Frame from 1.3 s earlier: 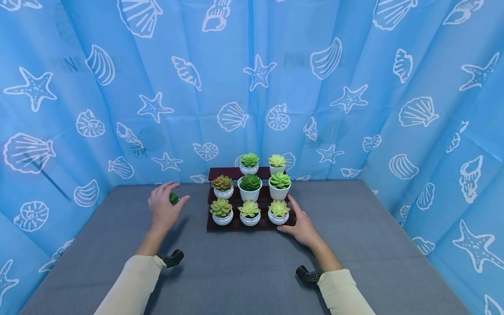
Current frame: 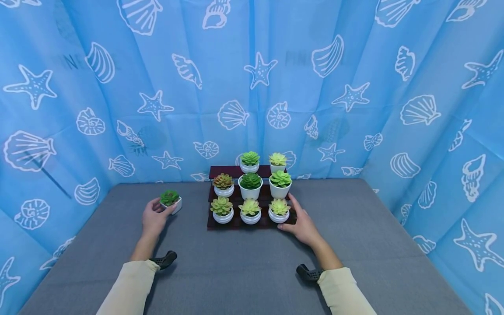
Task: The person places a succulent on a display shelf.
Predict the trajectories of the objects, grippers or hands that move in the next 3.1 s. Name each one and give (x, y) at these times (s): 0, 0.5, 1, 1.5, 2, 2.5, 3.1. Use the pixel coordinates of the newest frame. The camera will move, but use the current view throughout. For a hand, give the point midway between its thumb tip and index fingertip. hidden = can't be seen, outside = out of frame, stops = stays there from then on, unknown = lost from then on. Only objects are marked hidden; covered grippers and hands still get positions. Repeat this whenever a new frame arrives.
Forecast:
dark green succulent in square white pot: (171, 202) (171, 202) (171, 198) (185, 183) (199, 169) (207, 166) (215, 164)
left hand: (171, 202) (171, 203) (172, 198) (185, 182) (198, 167) (207, 163) (215, 164)

